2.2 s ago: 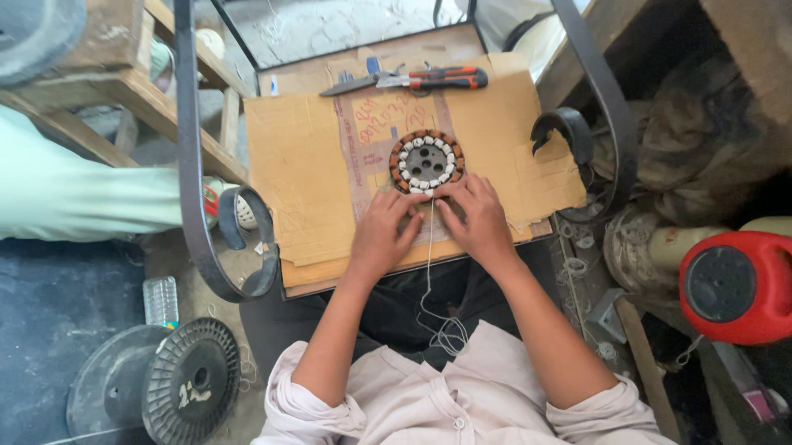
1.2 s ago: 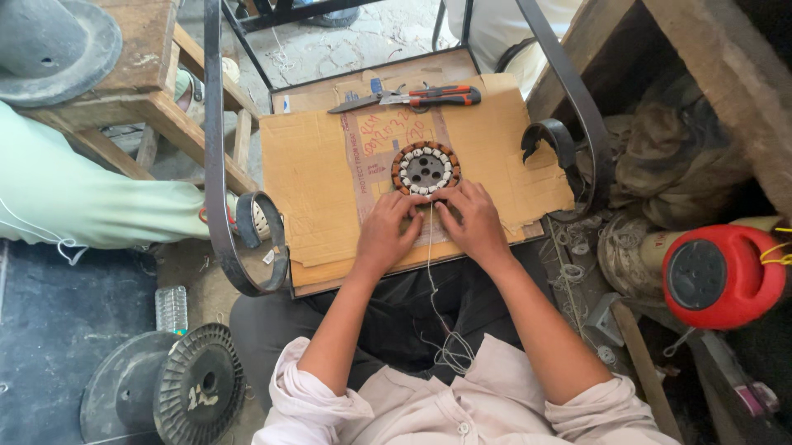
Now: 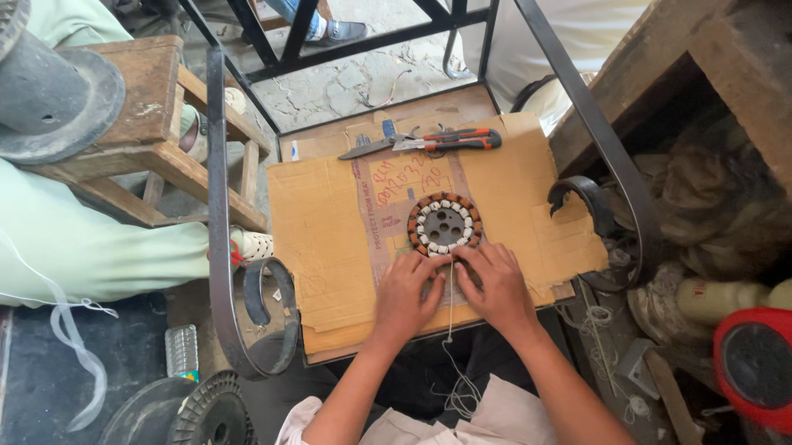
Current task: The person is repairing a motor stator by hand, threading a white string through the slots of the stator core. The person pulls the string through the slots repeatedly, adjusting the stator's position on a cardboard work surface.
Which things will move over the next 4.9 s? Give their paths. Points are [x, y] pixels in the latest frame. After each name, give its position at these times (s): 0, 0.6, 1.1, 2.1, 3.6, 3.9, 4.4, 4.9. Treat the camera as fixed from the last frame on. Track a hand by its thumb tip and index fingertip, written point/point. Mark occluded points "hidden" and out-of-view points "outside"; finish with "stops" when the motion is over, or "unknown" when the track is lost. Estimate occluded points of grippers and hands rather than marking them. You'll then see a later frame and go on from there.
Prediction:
white string: [450, 324] [455, 335] [457, 334] [475, 352] [460, 344] [462, 317] [466, 338] [459, 341]
left hand: [442, 278]/[448, 258] [437, 275]/[452, 250] [447, 274]/[450, 255] [452, 274]/[451, 264] [447, 273]/[447, 264] [447, 273]/[447, 265] [453, 347]/[447, 336] [382, 406]/[383, 413]
right hand: [460, 267]/[459, 249] [452, 278]/[462, 278] [456, 284]/[469, 285] [460, 287]/[467, 297] [460, 315]/[462, 320] [461, 315]/[463, 321] [511, 343]/[513, 361] [598, 263]/[580, 294]

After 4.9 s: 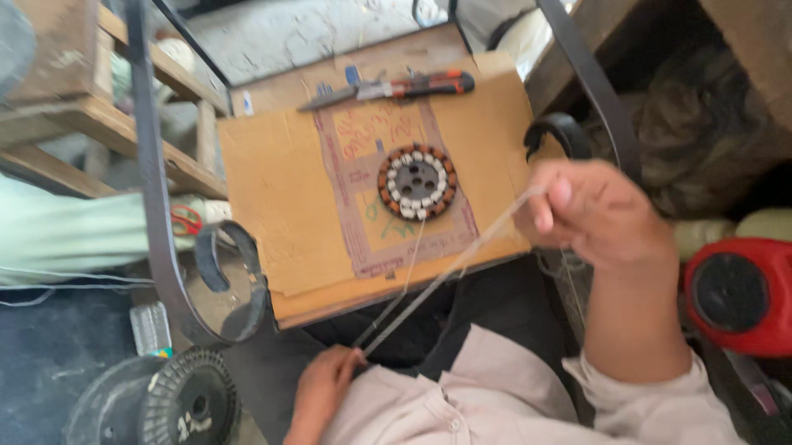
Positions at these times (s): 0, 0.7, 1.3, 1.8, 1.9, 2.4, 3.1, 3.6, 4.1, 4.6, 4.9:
white string: [433, 284] [413, 207] [404, 205] [321, 163] [309, 161] [307, 168] [319, 169] [320, 167] [321, 169] [322, 177] [323, 185]
left hand: [362, 353]/[364, 359] [362, 358]/[379, 339] [400, 90]/[392, 107] outside/[309, 22] outside/[286, 3] outside/[232, 26] [325, 25]/[316, 64] [336, 36]/[344, 67] [339, 42]/[349, 71] [343, 52]/[355, 78] [350, 74]/[357, 94]
right hand: [571, 191]/[551, 226] [411, 41]/[414, 88] [397, 50]/[415, 73] [424, 100]/[422, 102] [427, 104]/[422, 103] [431, 109]/[429, 99] [444, 199]/[448, 191] [443, 205]/[446, 199] [440, 203]/[445, 197] [434, 198]/[433, 185] [437, 199]/[435, 193]

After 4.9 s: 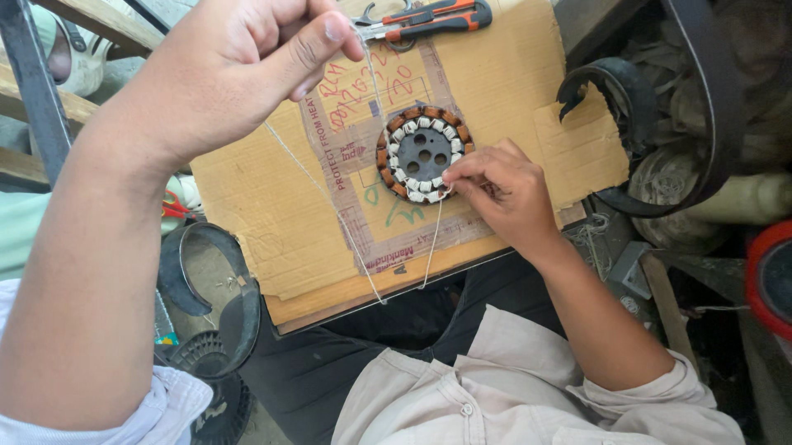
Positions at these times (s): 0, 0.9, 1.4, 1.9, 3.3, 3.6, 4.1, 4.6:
white string: [316, 183] [400, 234] [344, 230] [342, 228] stops
left hand: [343, 33]/[353, 61] [390, 228]/[347, 204] [430, 222]/[406, 221] [425, 226]/[405, 221] [422, 224]/[421, 199] [422, 223]/[414, 203] [420, 222]/[419, 195] [419, 226]/[426, 195]
right hand: [454, 181]/[452, 175] [458, 184]/[467, 180] [458, 183]/[466, 180] [458, 181]/[469, 180] [446, 176]/[445, 167] [436, 182]/[432, 171] [439, 179]/[434, 169] [450, 189]/[456, 178]

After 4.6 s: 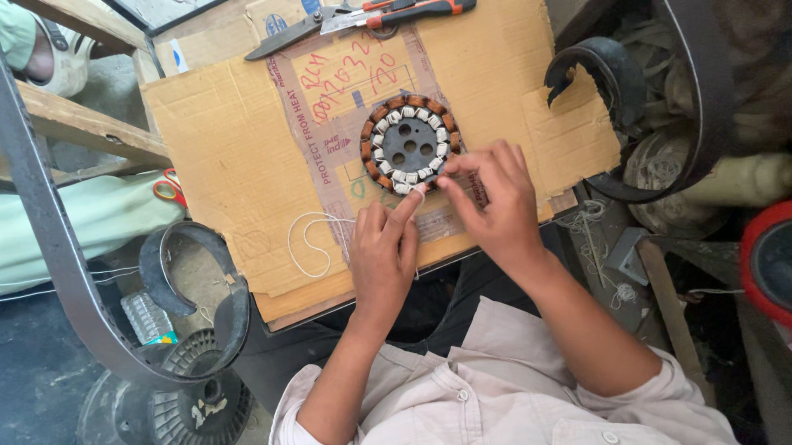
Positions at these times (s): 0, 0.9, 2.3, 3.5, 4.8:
white string: [329, 220] [334, 220] [327, 222] [423, 228] [433, 245]
left hand: [412, 219]/[417, 188] [411, 219]/[414, 187] [428, 171]/[421, 169] [434, 246]/[422, 242] [443, 290]/[447, 265]
right hand: [442, 181]/[447, 170] [425, 204]/[434, 205] [424, 214]/[441, 213] [446, 313]/[456, 313] [468, 294]/[487, 291]

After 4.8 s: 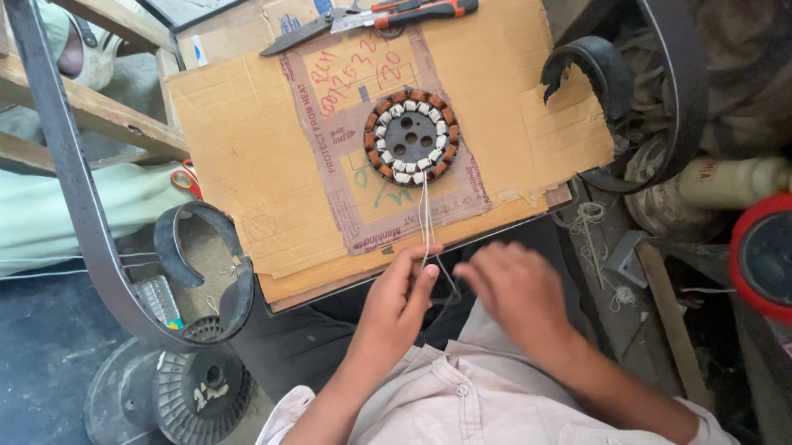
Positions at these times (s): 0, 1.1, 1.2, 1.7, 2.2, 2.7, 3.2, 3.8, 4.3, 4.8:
white string: [426, 229] [426, 233] [427, 227] [433, 211] [418, 254] [421, 258] [424, 257] [426, 262] [449, 288] [459, 301]
left hand: [434, 271]/[438, 249] [442, 293]/[436, 255] [439, 283]/[428, 242] [433, 210]/[420, 169] [409, 177]/[396, 152] [426, 182]/[419, 143] [421, 175]/[418, 154] [424, 181]/[423, 161] [435, 251]/[448, 250] [403, 318]/[410, 303]
right hand: [459, 280]/[478, 277] [424, 237]/[436, 232] [427, 283]/[429, 267] [432, 218]/[446, 210] [414, 329]/[433, 326] [423, 354]/[440, 346] [426, 361]/[442, 353] [431, 362]/[444, 356] [470, 382]/[487, 368] [630, 290]/[614, 315]

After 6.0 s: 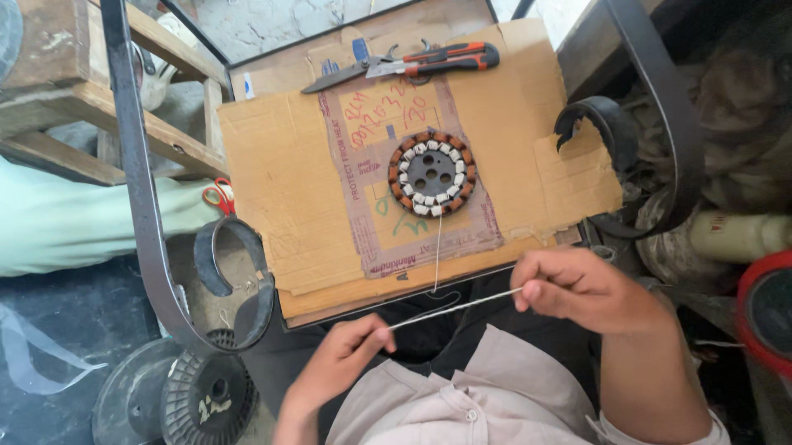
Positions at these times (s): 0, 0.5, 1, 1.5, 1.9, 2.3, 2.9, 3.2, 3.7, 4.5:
white string: [445, 309] [421, 300] [436, 259] [434, 253] [441, 244] [433, 233] [436, 232] [438, 232] [432, 232] [430, 229]
left hand: [384, 335]/[385, 349] [371, 386]/[344, 316] [423, 202]/[429, 213] [412, 218]/[423, 212] [426, 273]/[433, 269] [408, 262]/[417, 248] [435, 243]/[424, 242] [441, 246]/[430, 247] [430, 248]/[424, 251] [428, 250]/[417, 258]
right hand: [532, 293]/[529, 311] [495, 269]/[489, 256] [462, 203]/[457, 202] [450, 208]/[441, 198] [461, 189]/[458, 179] [465, 184]/[467, 176] [452, 194]/[464, 193] [451, 195]/[465, 194] [450, 195]/[465, 196] [450, 198]/[468, 202]

